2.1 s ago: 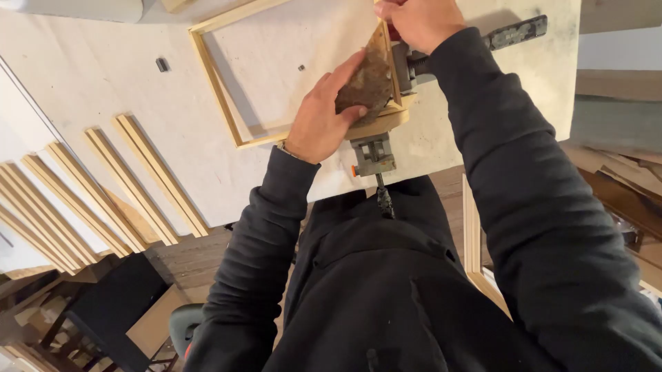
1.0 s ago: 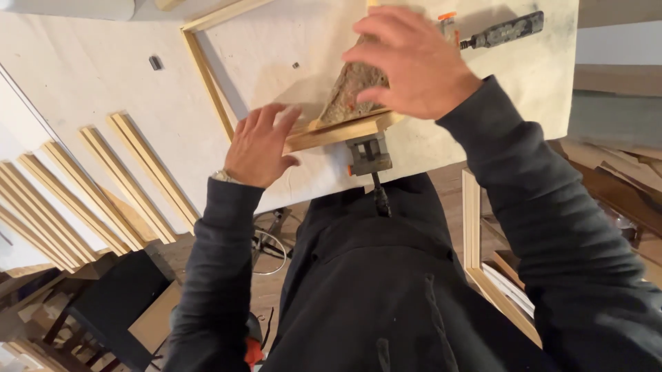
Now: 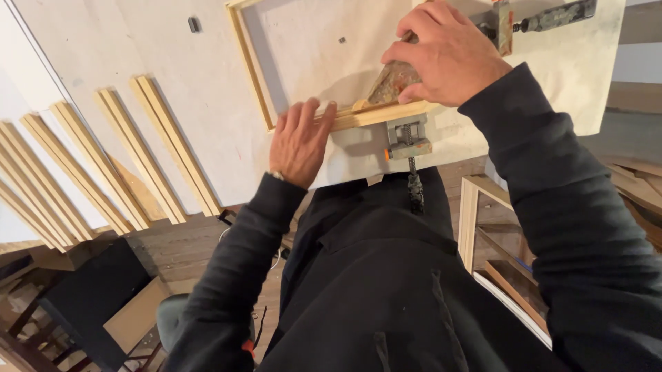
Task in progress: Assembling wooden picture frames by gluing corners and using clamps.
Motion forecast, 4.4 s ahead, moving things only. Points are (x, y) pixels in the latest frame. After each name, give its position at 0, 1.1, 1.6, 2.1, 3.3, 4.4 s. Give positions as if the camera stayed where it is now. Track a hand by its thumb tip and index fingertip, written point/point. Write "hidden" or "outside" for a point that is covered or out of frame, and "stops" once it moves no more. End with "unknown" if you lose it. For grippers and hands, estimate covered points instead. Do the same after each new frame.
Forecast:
rectangular wooden picture frame: (250, 66) (263, 66) (263, 66) (262, 54) (282, 61) (282, 61)
mitred wooden spacer block: (367, 116) (462, 91) (476, 93) (455, 98) (482, 88) (509, 76)
metal corner clamp: (395, 83) (395, 83) (395, 83) (395, 83) (395, 83) (417, 53)
left hand: (322, 132)/(333, 107) (414, 72)/(382, 31) (430, 88)/(399, 46) (358, 113)/(372, 92) (446, 93)/(436, 38) (437, 82)/(415, 6)
right hand: (402, 101)/(389, 59) (464, 109)/(479, 94) (471, 108)/(506, 77) (463, 106)/(486, 83) (465, 102)/(492, 78) (429, 180)/(418, 188)

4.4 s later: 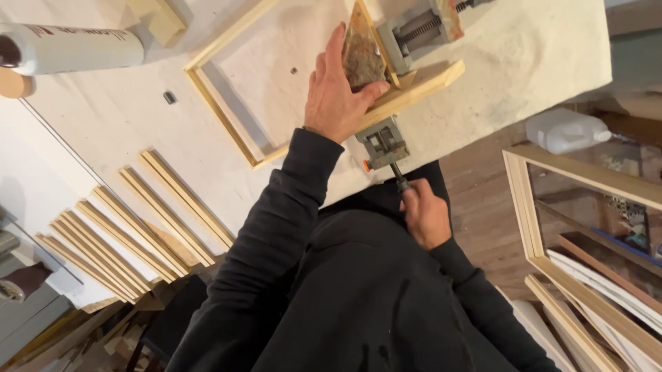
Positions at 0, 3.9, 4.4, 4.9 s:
metal corner clamp: (364, 60) (425, 60) (420, 68) (423, 62)
right hand: (411, 182)/(405, 189) outside outside outside

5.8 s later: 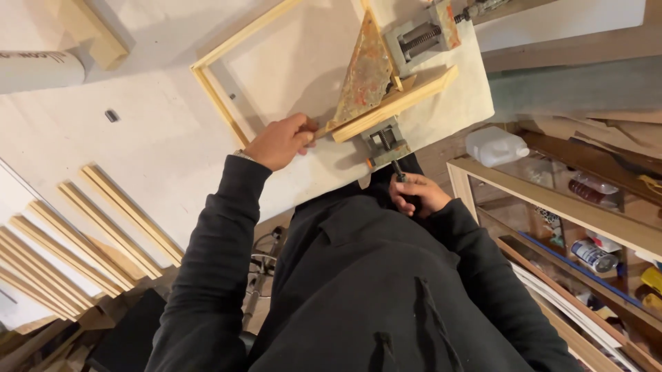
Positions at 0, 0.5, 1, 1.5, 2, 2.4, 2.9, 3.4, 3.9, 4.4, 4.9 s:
rectangular wooden picture frame: (221, 107) (225, 100) (224, 102) (226, 97) (229, 96) (231, 96) stops
mitred wooden spacer block: (395, 105) (395, 105) (395, 105) (405, 98) (365, 113) (359, 116) stops
metal corner clamp: (368, 76) (371, 73) (370, 77) (378, 61) (378, 61) (378, 61) (369, 61) (367, 57) (378, 53) (380, 52) (387, 61)
left hand: (309, 133)/(311, 131) (308, 134)/(309, 128) (310, 134)/(317, 127) (312, 131)/(321, 126) (317, 130)/(324, 125) (319, 128)/(325, 124) (319, 129)/(311, 138) (319, 127)/(315, 140) (316, 127)/(315, 137) (317, 129)/(314, 139) (320, 132)/(311, 141)
right hand: (401, 183)/(401, 192) (398, 182)/(406, 192) (397, 174)/(410, 176) (378, 133)/(456, 61) (379, 128)/(408, 81) (394, 129)/(418, 92) (435, 159)/(420, 178) (423, 164)/(421, 178) (426, 163)/(434, 168) (428, 156)/(425, 174) (414, 169)/(423, 169)

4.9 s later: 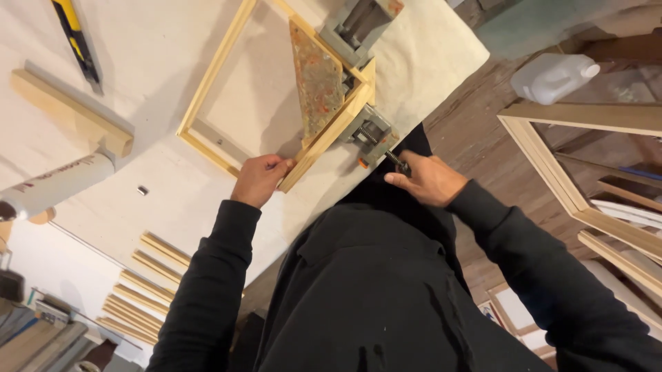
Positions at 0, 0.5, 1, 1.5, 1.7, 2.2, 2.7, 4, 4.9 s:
rectangular wooden picture frame: (209, 154) (205, 152) (188, 163) stops
metal corner clamp: (321, 81) (305, 92) stops
small metal V-nail: (219, 142) (219, 142) (219, 142) (219, 142) (219, 142) (243, 154) (273, 169) (376, 146) hidden
left hand: (290, 162)/(290, 170) (275, 158)/(274, 166) (217, 153)/(240, 134) (247, 167)/(248, 162) (220, 167)/(219, 161) (210, 143)/(209, 145) (263, 176)/(257, 175) (367, 160)/(359, 155) (352, 171)/(344, 170)
right hand: (388, 173)/(404, 167) (373, 78)/(392, 74) (395, 80)/(400, 90) (392, 78)/(397, 88) (385, 94)/(392, 102) (377, 175)/(384, 127) (352, 182)/(352, 127) (382, 140)/(384, 139) outside

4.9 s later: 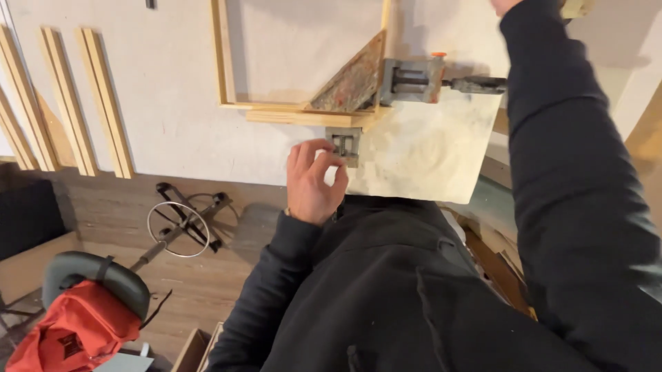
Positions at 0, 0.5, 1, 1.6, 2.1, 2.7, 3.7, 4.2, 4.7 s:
wooden-handled hammer: hidden (545, 113) (485, 87) (488, 95) (455, 118) (450, 120) (478, 132) (464, 138) (467, 156)
left hand: (339, 168)/(339, 163) (345, 153)/(344, 156) (344, 158)/(343, 158) (340, 154)/(339, 156) (378, 176)/(372, 179) (382, 186)/(381, 184) (359, 123)/(358, 129) stops
right hand: outside/(491, 8) (467, 113)/(464, 123) (444, 105)/(447, 108) (446, 109)/(444, 113) (416, 167)/(409, 171) (395, 180)/(397, 183) (433, 185)/(429, 198) (429, 196)/(428, 208) (429, 200)/(430, 196)

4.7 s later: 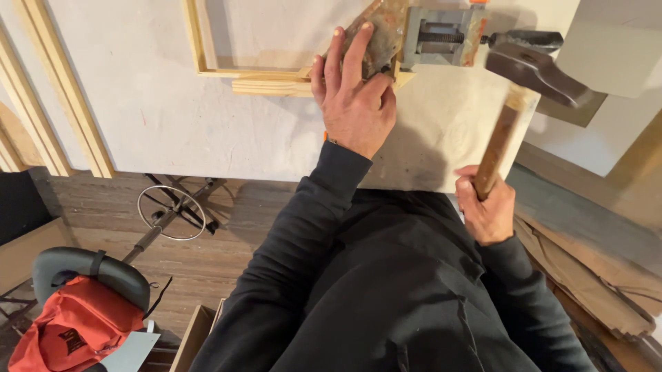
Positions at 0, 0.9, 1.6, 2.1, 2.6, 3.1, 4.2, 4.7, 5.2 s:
wooden-handled hammer: (509, 126) (439, 130) (465, 135) (443, 125) (427, 118) (447, 120) (427, 122) (544, 29) hidden
left hand: (384, 84)/(386, 89) (386, 89)/(387, 94) (385, 52)/outside (384, 44)/(371, 7) (378, 42)/(371, 0) (381, 46)/outside (376, 49)/outside (377, 78)/outside (347, 166)/(322, 159)
right hand: (462, 178)/(461, 174) (443, 182)/(461, 151) (464, 204)/(482, 180) (454, 202)/(468, 165) (443, 184)/(449, 152) (458, 193)/(470, 166) (448, 184)/(453, 156) (528, 102)/(557, 57) unknown

